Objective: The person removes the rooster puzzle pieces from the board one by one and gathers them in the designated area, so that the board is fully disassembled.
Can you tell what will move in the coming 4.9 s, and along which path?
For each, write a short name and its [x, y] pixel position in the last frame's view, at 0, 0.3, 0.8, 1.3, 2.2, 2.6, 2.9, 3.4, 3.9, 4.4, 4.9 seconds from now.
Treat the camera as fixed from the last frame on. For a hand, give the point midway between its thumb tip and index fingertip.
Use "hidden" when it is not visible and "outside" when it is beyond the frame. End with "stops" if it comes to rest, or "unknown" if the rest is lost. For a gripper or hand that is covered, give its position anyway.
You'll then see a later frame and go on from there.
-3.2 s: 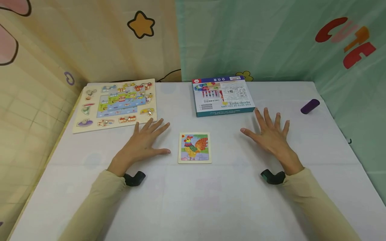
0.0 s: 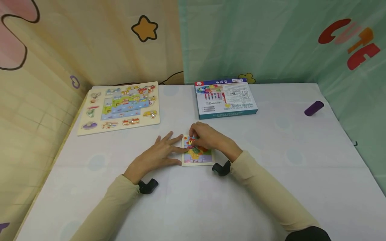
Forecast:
rooster head puzzle piece: [188, 141] [188, 141] [189, 141] [189, 142] [222, 139] stops
right hand: [190, 141] [190, 139] [189, 138] [188, 139] [223, 136] [226, 136] [226, 136] [225, 134] [199, 140] [192, 143] [192, 143]

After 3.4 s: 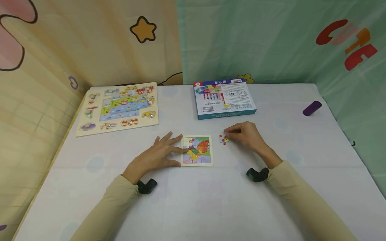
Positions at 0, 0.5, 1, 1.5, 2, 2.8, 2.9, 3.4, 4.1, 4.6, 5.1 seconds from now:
blue puzzle piece with red comb: [195, 141] [195, 141] [194, 142] [194, 142] [195, 142] [196, 141] [197, 139] [217, 138] [235, 139] stops
right hand: [224, 134] [198, 141] [191, 143] [191, 144] [190, 143] [197, 138] [199, 137] [219, 135] [238, 136] stops

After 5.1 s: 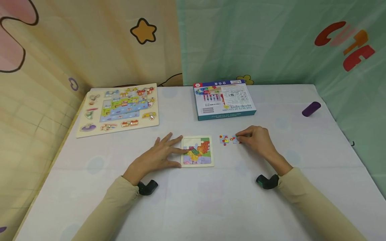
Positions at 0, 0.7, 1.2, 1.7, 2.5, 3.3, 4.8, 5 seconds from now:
green and red tail puzzle piece: [205, 142] [205, 142] [205, 142] [205, 142] [206, 142] [205, 141] [248, 139] [248, 139]
right hand: [238, 137] [237, 135] [214, 140] [203, 143] [203, 144] [204, 140] [249, 135] [249, 135]

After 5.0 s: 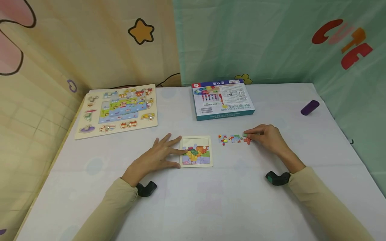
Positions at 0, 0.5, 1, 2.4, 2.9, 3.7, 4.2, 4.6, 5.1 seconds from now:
lavender and green puzzle piece: [188, 152] [188, 152] [188, 152] [188, 152] [187, 151] [203, 151] [221, 150] [225, 151] [225, 152]
left hand: [182, 162] [181, 162] [182, 157] [185, 153] unknown
right hand: [247, 134] [247, 135] [248, 132] [188, 152] [188, 151] [205, 148] [223, 149] [227, 149] [227, 150]

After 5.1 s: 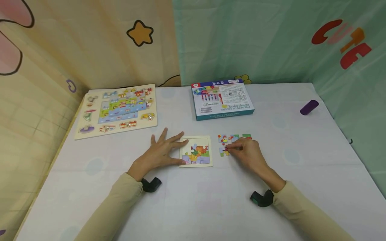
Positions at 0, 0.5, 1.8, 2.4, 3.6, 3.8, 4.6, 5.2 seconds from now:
multicolored rooster body puzzle piece: [195, 151] [195, 151] [195, 151] [195, 150] [196, 150] [200, 150] [231, 152] [237, 152]
right hand: [227, 150] [227, 150] [197, 149] [197, 150] [197, 149] [202, 148] [234, 149] [241, 148]

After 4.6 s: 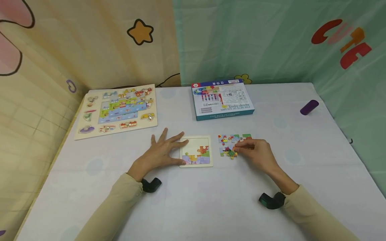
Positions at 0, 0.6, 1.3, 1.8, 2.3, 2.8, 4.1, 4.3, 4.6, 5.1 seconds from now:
orange and green puzzle piece: [204, 151] [204, 151] [204, 151] [204, 151] [204, 151] [204, 151] [204, 151] [205, 151] [214, 149] [234, 146]
right hand: [234, 149] [241, 148] [241, 147] [239, 147] [213, 150] [205, 151] [208, 150] [210, 149] [218, 148] [240, 145]

